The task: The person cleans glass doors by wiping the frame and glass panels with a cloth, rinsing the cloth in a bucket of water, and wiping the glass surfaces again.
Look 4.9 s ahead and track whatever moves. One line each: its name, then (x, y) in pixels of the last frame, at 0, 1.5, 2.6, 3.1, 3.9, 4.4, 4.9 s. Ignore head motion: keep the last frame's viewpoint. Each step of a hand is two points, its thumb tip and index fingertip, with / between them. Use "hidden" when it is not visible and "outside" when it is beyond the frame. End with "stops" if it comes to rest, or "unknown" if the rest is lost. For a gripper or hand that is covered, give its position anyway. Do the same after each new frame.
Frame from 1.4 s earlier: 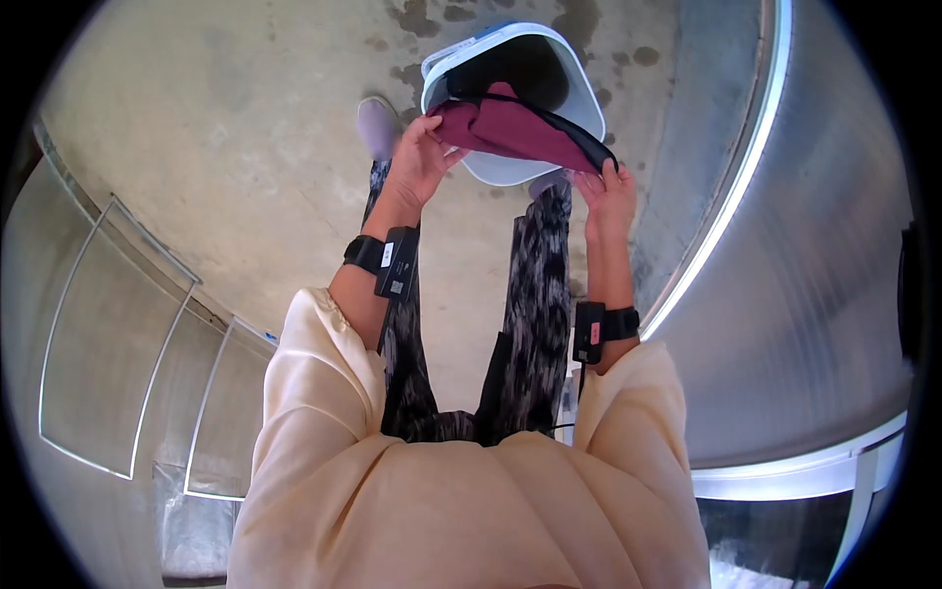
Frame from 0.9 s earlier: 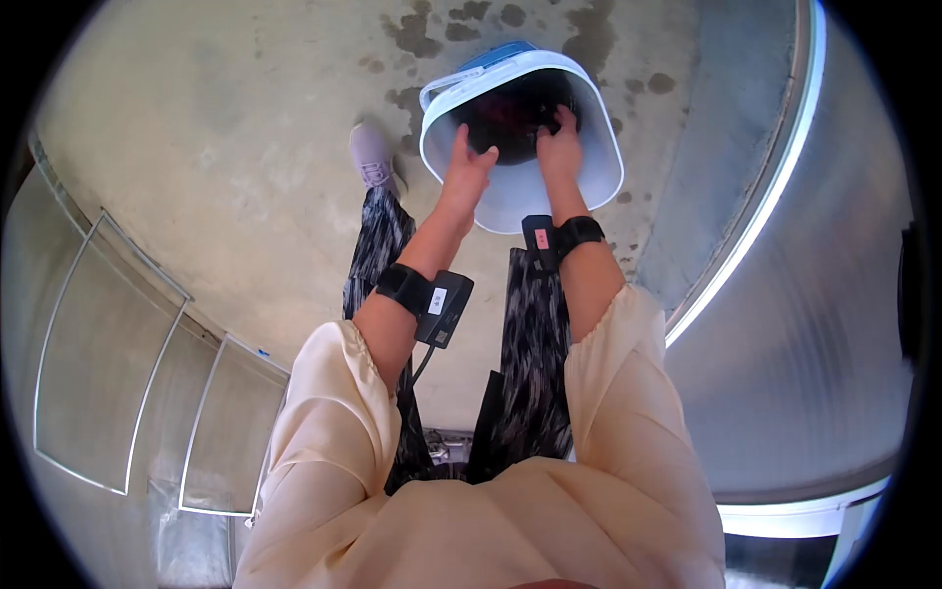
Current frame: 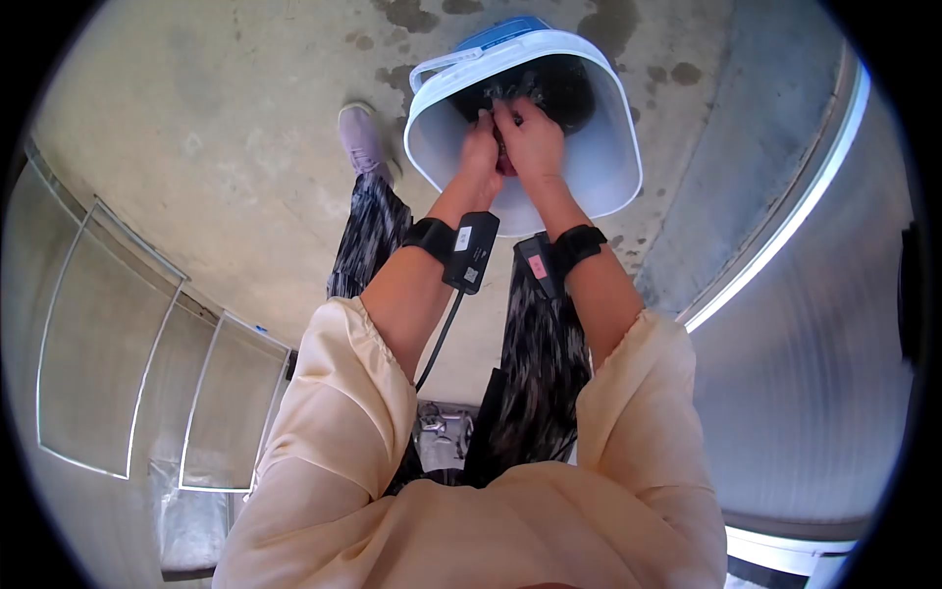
maroon cleaning cloth with black trim: (503, 144) (510, 130) (546, 202) (552, 273) (551, 221) (547, 458) outside
left hand: (483, 109)/(499, 112) (493, 96)/(468, 105) (546, 256)/(538, 231) (575, 317)/(568, 300) (567, 251)/(545, 239) (463, 504)/(503, 409) unknown
right hand: (497, 101)/(510, 111) (531, 117)/(522, 109) (516, 161)/(533, 159) (574, 201)/(553, 216) (530, 128)/(535, 157) (626, 441)/(634, 407) outside

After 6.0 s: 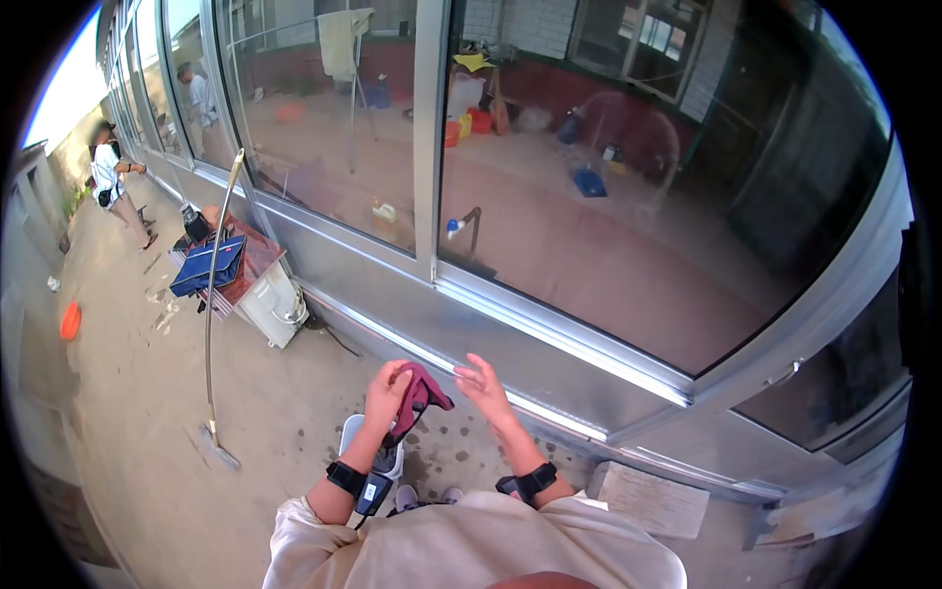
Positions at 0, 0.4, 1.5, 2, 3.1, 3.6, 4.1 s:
maroon cleaning cloth with black trim: (418, 396) (367, 395) (441, 336) (597, 278) outside outside hidden
left hand: (407, 373)/(409, 366) (385, 362)/(380, 347) (459, 302)/(459, 303) (534, 265)/(532, 236) (452, 16)/outside stops
right hand: (460, 378)/(467, 357) (435, 394)/(431, 372) (459, 323)/(445, 322) (618, 260)/(613, 253) outside outside unknown

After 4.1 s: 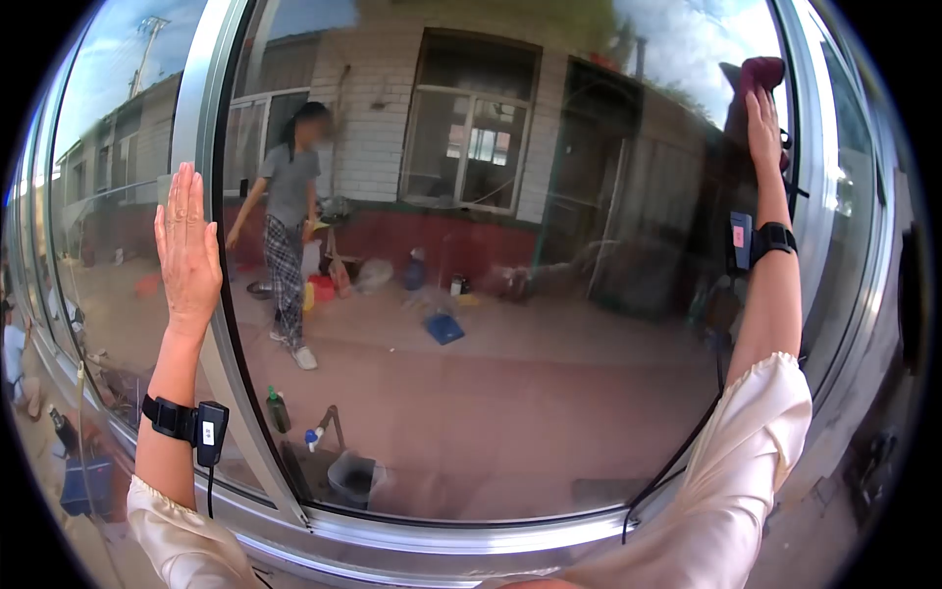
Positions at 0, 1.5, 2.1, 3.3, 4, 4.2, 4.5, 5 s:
maroon cleaning cloth with black trim: (760, 82) (299, 464) (313, 487) (724, 216) (408, 315) (232, 312) (267, 410) (688, 348)
left hand: (205, 221)/(197, 172) (126, 374)/(143, 353) (266, 400)/(269, 379) (209, 337)/(196, 303) (220, 397)/(202, 359) outside outside outside
right hand: (740, 104)/(749, 79) (305, 467)/(298, 452) (305, 448)/(294, 444) (695, 247)/(718, 219) (380, 356)/(390, 316) (244, 348)/(231, 313) (293, 432)/(265, 405) (663, 360)/(687, 337)

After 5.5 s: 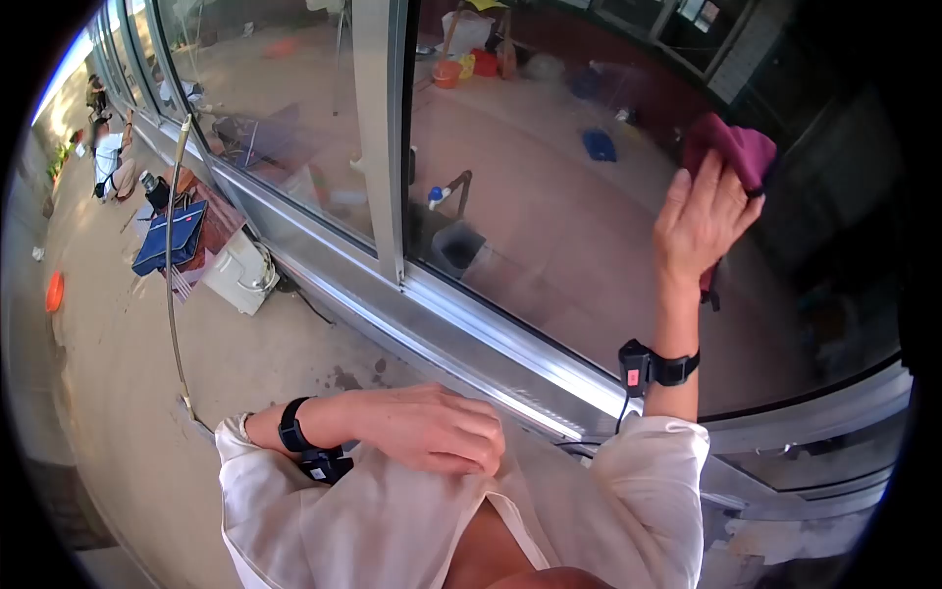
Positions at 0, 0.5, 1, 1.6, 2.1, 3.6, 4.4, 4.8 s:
maroon cleaning cloth with black trim: (732, 156) (494, 241) (796, 400) (556, 230) (447, 289) (373, 340) (387, 342) (369, 385)
left hand: (474, 466)/(483, 473) (357, 363)/(367, 345) (390, 381)/(398, 372) (317, 413)/(320, 403) (288, 451)/(289, 439) (377, 344)/(379, 338) (344, 346)/(342, 343) (332, 364)/(321, 347)
right hand: (683, 171)/(710, 145) (504, 263)/(483, 237) (778, 386)/(796, 393) (525, 231)/(534, 219) (458, 305)/(445, 289) (390, 353)/(386, 323) (427, 324)/(430, 306) (409, 388)/(404, 363)

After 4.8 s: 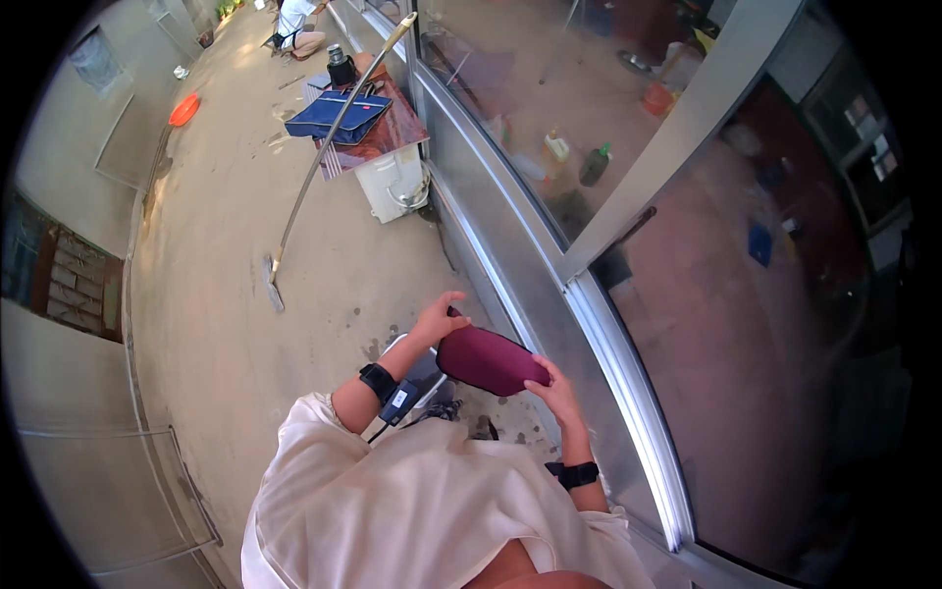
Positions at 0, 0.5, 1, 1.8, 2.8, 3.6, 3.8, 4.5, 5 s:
maroon cleaning cloth with black trim: (490, 359) (462, 396) (421, 463) (263, 327) (536, 34) outside outside hidden hidden
long-handled floor squeegee: (322, 150) (322, 150) (322, 150) (322, 150) (356, 96) (376, 75) (373, 67) (392, 11) (392, 11)
left hand: (466, 321)/(461, 299) (423, 380)/(433, 374) (392, 440)/(383, 437) (252, 353)/(261, 336) (350, 78)/(348, 57) (379, 57)/(380, 47) (377, 52)/(377, 42) outside outside
right hand: (526, 384)/(534, 358) (487, 422)/(496, 415) (454, 475)/(463, 473) (276, 326)/(275, 323) (510, 35)/(562, 36) outside outside unknown

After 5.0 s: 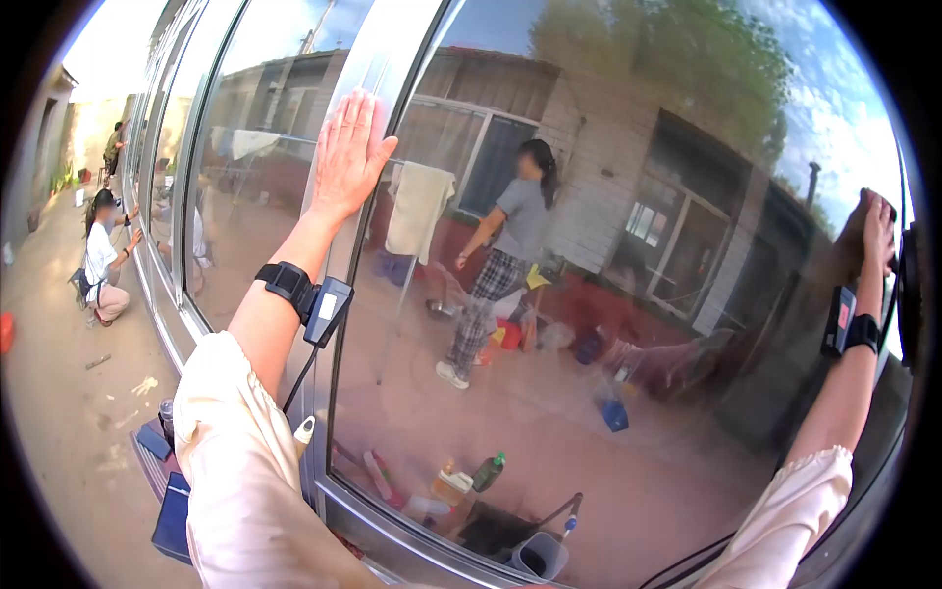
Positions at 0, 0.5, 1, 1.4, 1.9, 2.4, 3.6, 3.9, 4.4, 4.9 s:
maroon cleaning cloth with black trim: (871, 218) outside (712, 3) (897, 228) outside (444, 60) (508, 3) (823, 103) (780, 110) (605, 80)
left hand: (391, 140)/(370, 96) (390, 139)/(365, 95) (387, 139)/(373, 95) (387, 139)/(369, 95) (386, 145)/(375, 101) (384, 145)/(374, 101) (383, 153)/(378, 108) stops
right hand: (876, 196)/(892, 204) outside outside unknown

